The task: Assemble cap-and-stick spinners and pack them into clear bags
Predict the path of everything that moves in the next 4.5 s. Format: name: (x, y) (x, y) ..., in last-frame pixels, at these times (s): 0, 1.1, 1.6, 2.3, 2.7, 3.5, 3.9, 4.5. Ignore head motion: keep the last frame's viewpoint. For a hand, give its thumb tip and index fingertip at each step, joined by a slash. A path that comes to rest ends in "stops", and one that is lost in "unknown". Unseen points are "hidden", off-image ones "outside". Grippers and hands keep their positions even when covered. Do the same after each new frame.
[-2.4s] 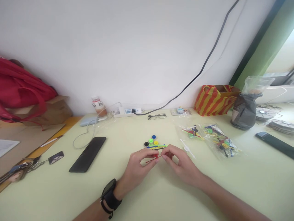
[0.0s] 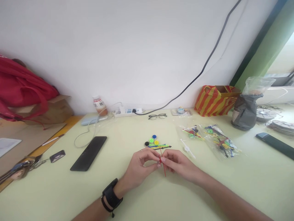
red cap-and-stick spinner: (161, 160) (182, 145) (184, 148) stops
black round cap: (147, 144) (142, 143) (148, 158) (156, 160) (160, 162) (158, 159) (157, 154) (159, 158)
black arrow stick: (163, 148) (163, 148) (161, 149) (167, 152) (166, 151) (168, 150) (166, 146) (158, 160)
left hand: (162, 166)/(161, 165) (143, 145)/(144, 141) (153, 156)/(154, 154) (155, 163)/(159, 162) (157, 164)/(162, 165) (159, 163)/(161, 159) (160, 160)/(160, 153) (162, 163)/(164, 158)
right hand: (161, 158)/(165, 166) (185, 146)/(186, 148) (168, 157)/(166, 159) (172, 151)/(170, 156) (171, 153)/(162, 153) (170, 150)/(167, 152) (171, 146)/(170, 148) (164, 160)/(166, 160)

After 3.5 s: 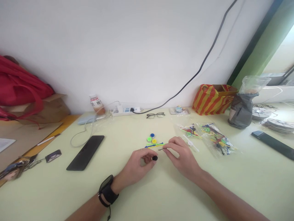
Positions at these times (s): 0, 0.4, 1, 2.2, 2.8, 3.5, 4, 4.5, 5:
black round cap: (155, 158) (154, 153) (156, 156) (157, 155) (157, 155) (165, 161) hidden hidden hidden
black arrow stick: (164, 149) (162, 144) (154, 159) (159, 156) (159, 157) (163, 157) (168, 156) (170, 149) (180, 143)
left hand: (156, 161)/(158, 157) (157, 159)/(157, 151) (159, 161)/(161, 157) (158, 159)/(158, 154) (157, 159)/(157, 152) (152, 154)/(154, 149) (146, 151)/(149, 145) (149, 152)/(152, 149) (148, 152)/(150, 153)
right hand: (167, 149)/(164, 150) (168, 144)/(167, 147) (161, 158)/(163, 158) (167, 149)/(164, 144) (162, 153)/(166, 161) (168, 163)/(173, 166) (170, 157)/(173, 163) (176, 153)/(177, 159) (184, 146)/(185, 150)

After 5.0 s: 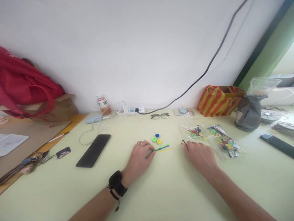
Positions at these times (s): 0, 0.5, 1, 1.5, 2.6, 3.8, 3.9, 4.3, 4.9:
black arrow stick: (186, 144) (190, 148) stops
green round cap: (154, 139) (154, 139) (154, 139) (154, 139) (154, 139) (150, 147) (151, 148) (157, 150) (164, 158)
green arrow stick: (161, 148) (163, 153) (164, 149) (164, 149) (162, 147) (168, 145) (168, 145) (168, 146) (165, 159)
yellow arrow stick: (162, 150) (165, 141) stops
blue arrow stick: (160, 149) (162, 152) (161, 148) (167, 145) (165, 134) stops
left hand: (153, 152)/(156, 153) (152, 152)/(154, 153) (153, 153)/(156, 148) (156, 156)/(160, 155) (157, 158)/(163, 156) (150, 149)/(154, 146) (152, 150)/(154, 148) (162, 156)/(160, 149) (166, 163)/(168, 158)
right hand: (189, 147)/(190, 151) (172, 155)/(166, 151) (171, 152)/(166, 152) (177, 145)/(174, 148) (171, 156)/(164, 154) (179, 149)/(171, 152) (179, 147)/(171, 149) (173, 147)/(171, 148) (167, 155)/(165, 151)

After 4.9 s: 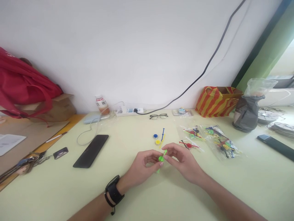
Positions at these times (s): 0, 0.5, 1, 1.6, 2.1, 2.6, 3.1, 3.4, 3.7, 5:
green round cap: (161, 159) (157, 155) (160, 161) (162, 156) (160, 154) (161, 156) hidden hidden hidden (187, 152)
green arrow stick: (162, 160) (160, 156) (161, 160) (163, 161) (162, 155) (162, 161) (171, 152) (171, 150) (171, 148) (188, 153)
yellow round cap: (158, 142) (158, 142) (158, 142) (158, 142) (158, 142) (158, 142) (158, 142) (157, 142) (158, 142) (161, 159)
yellow arrow stick: (162, 142) (162, 142) (162, 142) (162, 142) (162, 142) (162, 142) (162, 142) (162, 142) (162, 142) (159, 150)
left hand: (164, 164)/(165, 159) (158, 159)/(157, 156) (158, 164)/(161, 162) (161, 159)/(160, 155) (160, 157)/(158, 152) (160, 159)/(159, 154) (159, 159)/(160, 147) (157, 160)/(160, 143) (157, 160)/(160, 144) (157, 160)/(162, 156)
right hand: (164, 156)/(162, 151) (164, 153)/(162, 150) (165, 152)/(163, 150) (172, 147)/(169, 146) (169, 152)/(180, 170) (163, 157)/(169, 165) (173, 152)/(178, 159) (174, 149)/(176, 156) (174, 152)/(176, 156) (171, 156)/(161, 148)

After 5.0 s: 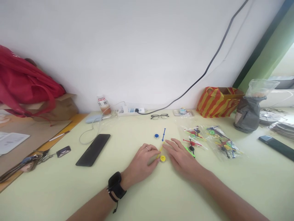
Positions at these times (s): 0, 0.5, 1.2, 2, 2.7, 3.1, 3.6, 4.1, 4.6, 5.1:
yellow round cap: (163, 158) (163, 158) (163, 158) (164, 159) (164, 159) (164, 159) (163, 160) (174, 154) (184, 148) (184, 148)
yellow arrow stick: (161, 149) (163, 153) (164, 150) (165, 157) (163, 158) (163, 158) (158, 163) (175, 150) (184, 147) (184, 147)
blue arrow stick: (164, 134) (164, 134) (164, 134) (164, 134) (164, 134) (164, 134) (164, 134) (164, 134) (164, 134) (160, 154)
left hand: (158, 159)/(163, 156) (153, 154)/(155, 157) (153, 151)/(154, 154) (159, 167)/(166, 161) (158, 161)/(162, 152) (150, 150)/(153, 144) (149, 146)/(152, 143) (152, 151)/(155, 145) (154, 155)/(157, 145) (155, 156)/(162, 152)
right hand: (172, 156)/(162, 147) (173, 151)/(172, 156) (174, 149)/(175, 152) (172, 155)/(171, 157) (172, 153)/(168, 148) (170, 149)/(182, 166) (166, 167)/(159, 166) (183, 150)/(177, 152) (161, 158)/(159, 147) (165, 160)/(159, 160)

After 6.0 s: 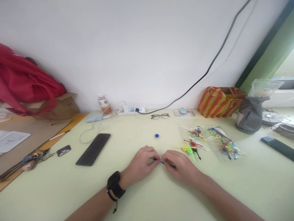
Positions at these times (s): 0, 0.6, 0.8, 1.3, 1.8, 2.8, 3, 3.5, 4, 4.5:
blue round cap: (157, 136) (157, 136) (157, 136) (157, 136) (157, 136) (159, 144) (160, 153) (161, 155) stops
blue arrow stick: (162, 162) (159, 146) (150, 140) (149, 137) (150, 137) (152, 145) (152, 150) (160, 150) (162, 155) (163, 156)
left hand: (158, 160)/(161, 164) (154, 151)/(154, 153) (148, 143)/(149, 144) (145, 141)/(148, 139) (145, 142)/(148, 141) (144, 147)/(149, 147) (144, 148)/(149, 148) (153, 151)/(158, 151) (154, 158)/(163, 158) (157, 162)/(162, 161)
right hand: (168, 162)/(164, 165) (171, 151)/(169, 148) (171, 150)/(170, 151) (169, 153)/(169, 157) (169, 154)/(169, 159) (169, 155)/(169, 158) (168, 156)/(166, 154) (168, 152)/(166, 154) (170, 155)/(167, 158) (169, 155)/(167, 159)

